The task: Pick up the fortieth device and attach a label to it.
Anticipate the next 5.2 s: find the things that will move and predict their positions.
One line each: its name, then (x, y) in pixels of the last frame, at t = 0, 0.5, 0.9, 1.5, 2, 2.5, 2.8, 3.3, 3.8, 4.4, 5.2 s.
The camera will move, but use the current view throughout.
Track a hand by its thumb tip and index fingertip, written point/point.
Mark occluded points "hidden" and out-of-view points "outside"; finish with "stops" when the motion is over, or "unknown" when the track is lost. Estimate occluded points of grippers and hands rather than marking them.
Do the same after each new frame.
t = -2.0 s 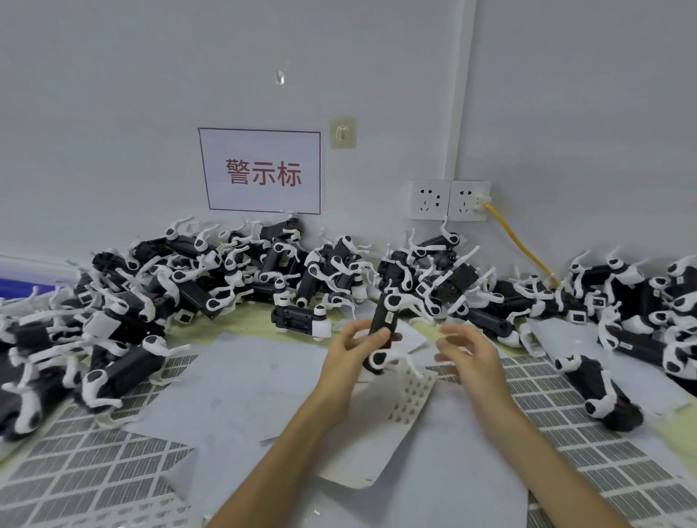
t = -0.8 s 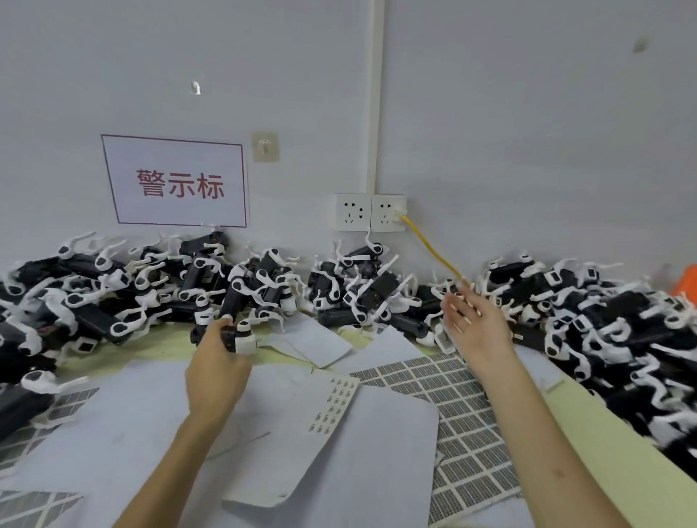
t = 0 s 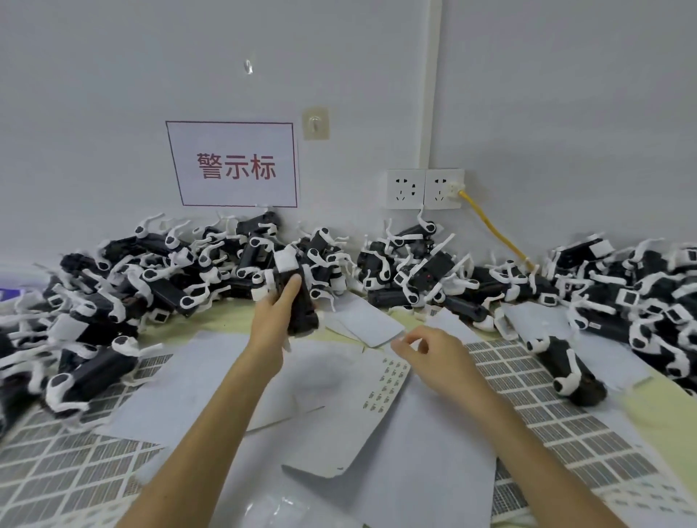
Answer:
black and white robot dog toy: (292, 294) (313, 333) (330, 339) (336, 344) (340, 349) (337, 349) (318, 325) (332, 334) (341, 337) (324, 321) (353, 317)
small white label sticker: hidden hidden hidden hidden hidden (405, 315) (411, 297) (393, 310) (390, 319) (410, 304) hidden
left hand: (299, 278)/(305, 292) (338, 322)/(346, 330) (347, 344)/(345, 347) (353, 363)/(360, 341) (350, 372)/(354, 348) (349, 367)/(350, 351) (338, 335)/(341, 316) (352, 343)/(364, 317) (359, 349)/(371, 322) (337, 301)/(347, 297) (334, 304)/(364, 305)
right hand: (391, 342)/(401, 349) (400, 341)/(391, 325) (397, 329)/(386, 321) (383, 330)/(389, 322) (392, 331)/(392, 334) (408, 316)/(403, 318) (409, 315)/(408, 291) (402, 311)/(401, 285) (398, 316)/(394, 315) (412, 307)/(413, 309) (364, 340)/(397, 289)

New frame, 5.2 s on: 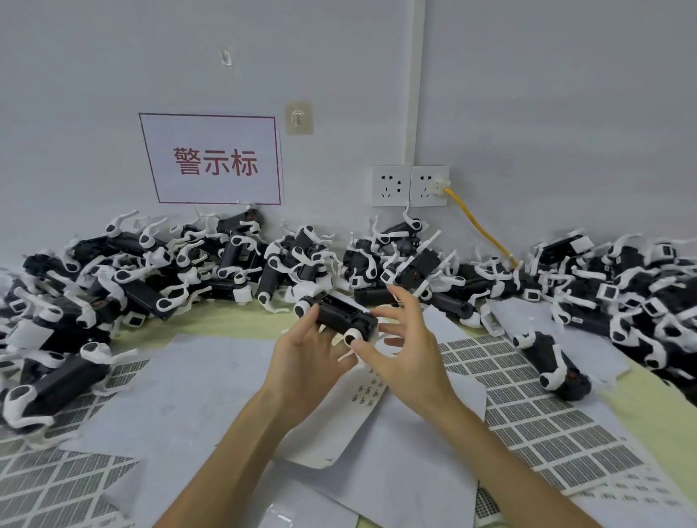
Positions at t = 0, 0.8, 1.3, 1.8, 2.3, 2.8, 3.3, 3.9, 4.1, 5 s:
black and white robot dog toy: (340, 317) (371, 337) (374, 349) (330, 321) (351, 330) stops
small white label sticker: hidden (395, 293) (397, 295) (386, 310) (374, 316) stops
left hand: (320, 304)/(351, 304) (373, 344)/(378, 332) (384, 379)/(390, 343) (346, 317)/(354, 322) (360, 327)/(365, 325) (369, 338)/(363, 321) (369, 341)/(361, 323) stops
right hand: (352, 341)/(385, 287) (396, 295)/(414, 277) (404, 293)/(417, 273) (395, 308)/(386, 311) (373, 319)/(372, 319) stops

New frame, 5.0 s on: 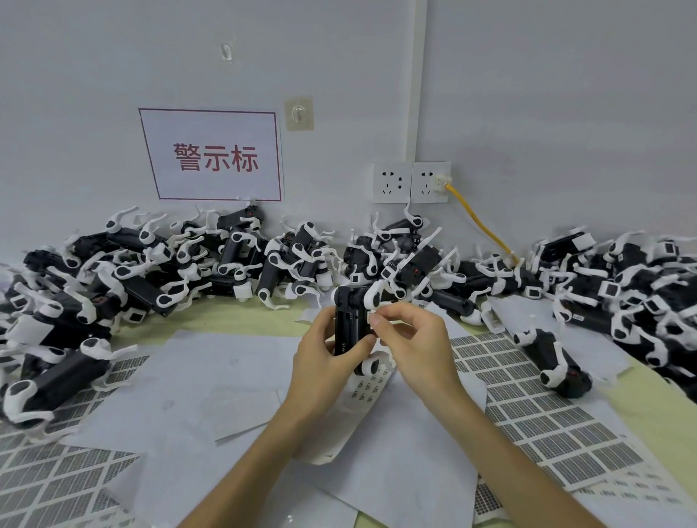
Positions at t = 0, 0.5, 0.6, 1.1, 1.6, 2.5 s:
black and white robot dog toy: (352, 328) (353, 327) (353, 327) (356, 326) (369, 336) (359, 353)
small white label sticker: (369, 315) (370, 315) (370, 315) (364, 309) (367, 318) (374, 334)
left hand: (374, 338)/(361, 316) (375, 339)/(362, 314) (375, 339)/(363, 314) (367, 326)/(375, 321) (376, 341)/(390, 336) (325, 314)/(354, 366)
right hand: (372, 315)/(371, 316) (375, 318)/(373, 321) (375, 320)/(374, 325) (375, 309)/(372, 329) (379, 319)/(392, 339) (406, 340)/(386, 312)

